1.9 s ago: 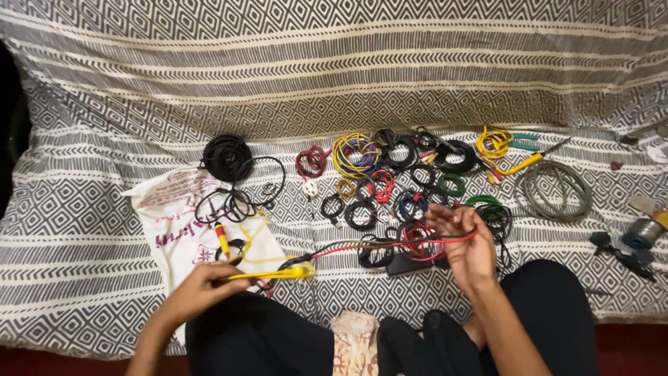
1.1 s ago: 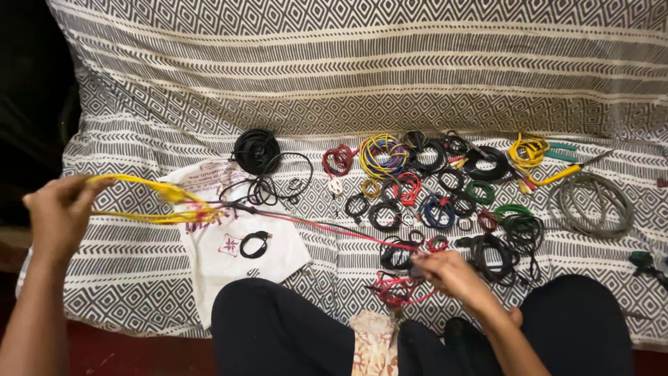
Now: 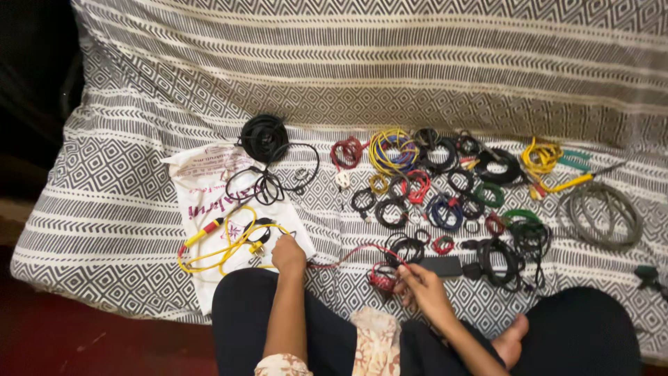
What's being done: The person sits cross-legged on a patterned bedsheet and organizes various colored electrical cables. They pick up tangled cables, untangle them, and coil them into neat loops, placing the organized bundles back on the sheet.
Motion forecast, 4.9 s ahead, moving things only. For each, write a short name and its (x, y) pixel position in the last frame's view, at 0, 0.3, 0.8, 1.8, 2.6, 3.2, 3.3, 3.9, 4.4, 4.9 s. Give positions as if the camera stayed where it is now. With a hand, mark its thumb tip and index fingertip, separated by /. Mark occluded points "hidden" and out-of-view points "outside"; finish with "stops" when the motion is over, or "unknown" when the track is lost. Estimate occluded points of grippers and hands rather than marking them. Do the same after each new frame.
red and black wire: (382, 270) (381, 269) (381, 264) (381, 266) (386, 246) (380, 256) (375, 260) (373, 262) (363, 273) (366, 276)
yellow and red soldering iron with loose yellow cord: (217, 240) (217, 240) (217, 240) (228, 241) (211, 194) stops
left hand: (295, 244)/(288, 242) (300, 228)/(292, 225) (289, 225)/(291, 226) (228, 193)/(235, 195) (325, 238)/(328, 226) (353, 254)/(373, 243) (355, 254)/(366, 242) (381, 283)/(372, 253) (351, 280)/(350, 245) (350, 286)/(350, 261)
right hand: (403, 270)/(395, 275) (396, 278)/(390, 275) (398, 279)/(392, 277) (392, 283)/(388, 290) (415, 273)/(404, 280) (410, 288)/(402, 281) (402, 289)/(395, 279) (394, 275)/(394, 255) (385, 277)/(381, 260) (389, 285)/(374, 260)

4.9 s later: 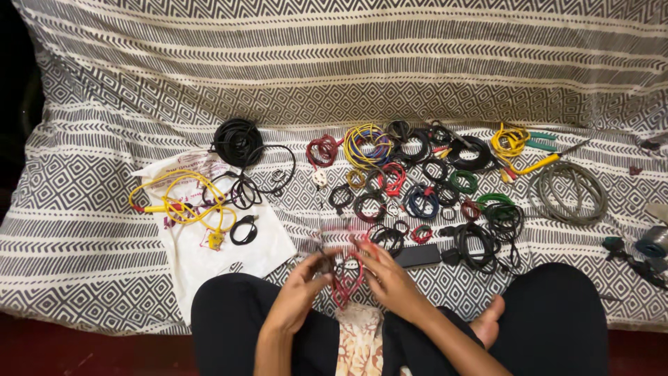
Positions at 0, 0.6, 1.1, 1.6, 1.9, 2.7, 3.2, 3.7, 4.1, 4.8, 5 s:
red and black wire: (344, 269) (354, 295) (349, 264) (348, 248) (351, 245) (350, 249) (359, 251) (357, 263) (370, 254) (366, 254) (354, 251)
left hand: (328, 281)/(327, 256) (339, 285)/(333, 283) (328, 263)/(329, 258) (348, 257)/(347, 251) (349, 256)/(345, 250) (343, 247)/(351, 253) (355, 265)/(352, 234) (341, 252)/(353, 243) (360, 268)/(361, 243) (356, 267)/(353, 253) (332, 250)/(335, 249)
right hand: (368, 276)/(351, 253) (359, 289)/(336, 247) (371, 251)/(366, 237) (361, 283)/(357, 251) (359, 281)/(355, 257) (358, 279)/(357, 260) (369, 271)/(367, 249) (365, 275)/(363, 256) (375, 262)/(374, 249) (373, 252)/(365, 252) (378, 248)/(367, 250)

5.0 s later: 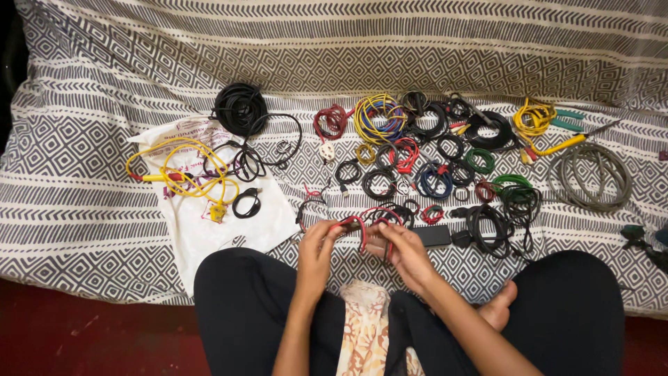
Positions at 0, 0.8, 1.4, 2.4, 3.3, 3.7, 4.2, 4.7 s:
red and black wire: (360, 230) (324, 229) (327, 240) (304, 241) (264, 225) (271, 229) (275, 226) (268, 222)
black power adapter with coiled cable: (426, 234) (426, 234) (426, 234) (426, 234) (426, 234) (439, 236) (443, 234) (595, 144)
left hand: (338, 228)/(341, 227) (219, 229)/(226, 215) (218, 226)/(236, 215) (289, 226)/(295, 243) (241, 218)/(253, 235) (246, 219)/(256, 237) (248, 216)/(259, 231) (237, 220)/(249, 233)
right hand: (385, 228)/(373, 229) (410, 218)/(406, 218) (354, 283)/(351, 273) (364, 264)/(371, 237) (410, 244)/(400, 218) (410, 241)/(404, 214) (408, 239)/(402, 217) (556, 171)/(548, 140)

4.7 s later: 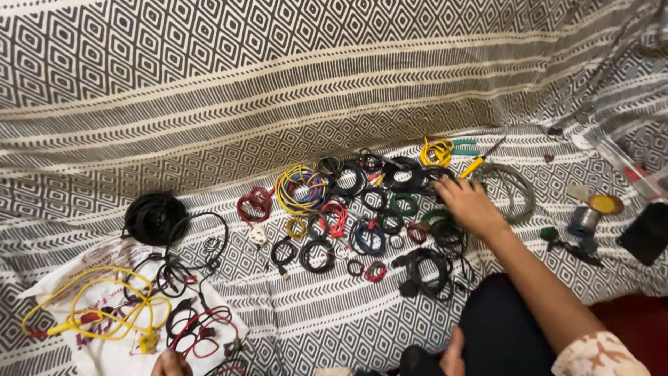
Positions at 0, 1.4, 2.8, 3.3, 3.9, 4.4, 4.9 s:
red and black wire: (204, 334) (201, 322) (251, 330) (232, 352) (239, 352) stops
black power adapter with coiled cable: (457, 190) (442, 206) stops
left hand: (165, 346)/(183, 355) (173, 335)/(172, 348) (237, 305)/(245, 337) (297, 321)/(294, 323) (299, 332)/(307, 319) (293, 320)/(298, 309) (301, 327)/(304, 321)
right hand: (451, 205)/(435, 182) (301, 313)/(308, 306) (321, 340)/(310, 315) (331, 315)/(320, 295) (355, 301)/(329, 288) (343, 318)/(331, 316) (337, 328)/(319, 311)

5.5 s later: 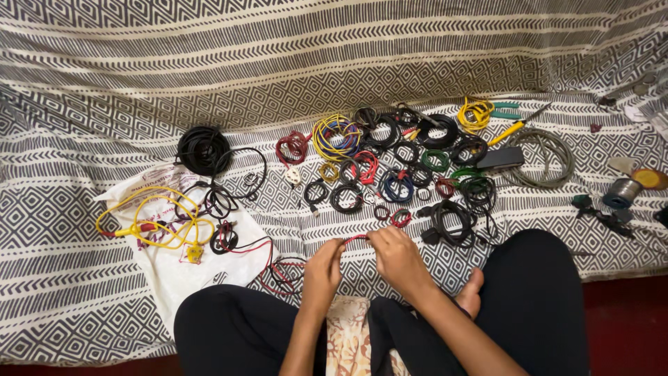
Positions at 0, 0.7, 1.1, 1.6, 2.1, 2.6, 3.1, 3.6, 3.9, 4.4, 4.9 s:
red and black wire: (286, 269) (289, 269) (290, 267) (293, 268) (292, 267) (290, 265) (289, 262) (298, 260) (304, 271) (296, 274) (283, 252)
left hand: (341, 249)/(343, 241) (353, 257)/(354, 252) (353, 263)/(356, 257) (344, 247)/(346, 246) (355, 246)/(362, 247) (339, 240)/(343, 240) (332, 232)/(334, 225) (357, 246)/(355, 240) (371, 258)/(371, 254) (362, 258)/(368, 246) (365, 255)/(356, 250)
right hand: (379, 247)/(371, 237) (380, 246)/(368, 242) (377, 260)/(371, 258) (370, 249)/(365, 244) (373, 244)/(368, 238) (392, 230)/(382, 242) (384, 241)/(374, 240) (413, 210)/(405, 213) (408, 211)/(397, 218) (380, 236)/(372, 226) (378, 248)/(384, 257)

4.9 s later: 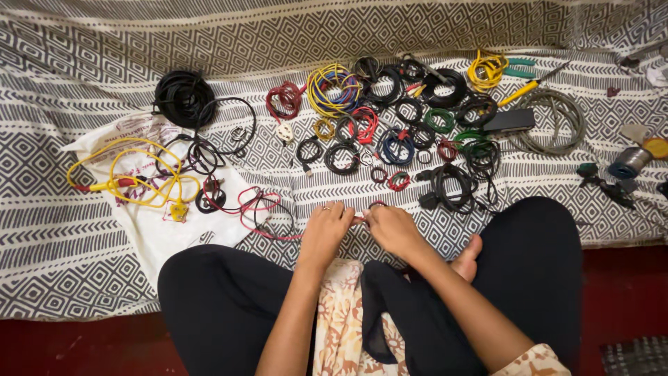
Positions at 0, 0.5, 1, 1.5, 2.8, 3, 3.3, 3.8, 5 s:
red and black wire: (269, 215) (301, 187) (316, 194) (306, 196) (301, 196) (302, 195) (301, 193) (299, 190) (336, 209)
left hand: (355, 220)/(346, 214) (353, 220)/(327, 216) (358, 217)/(376, 229) (358, 214)/(372, 218) (355, 213)/(355, 216) (353, 213)/(354, 217) (351, 212)/(352, 214) (348, 207)/(348, 205) (373, 223)/(366, 224)
right hand: (368, 213)/(374, 222) (365, 216)/(372, 234) (387, 214)/(401, 232) (384, 207)/(397, 228) (370, 214)/(360, 222) (371, 202)/(362, 223) (370, 197)/(367, 229) (365, 196)/(379, 219) (455, 157)/(443, 163)

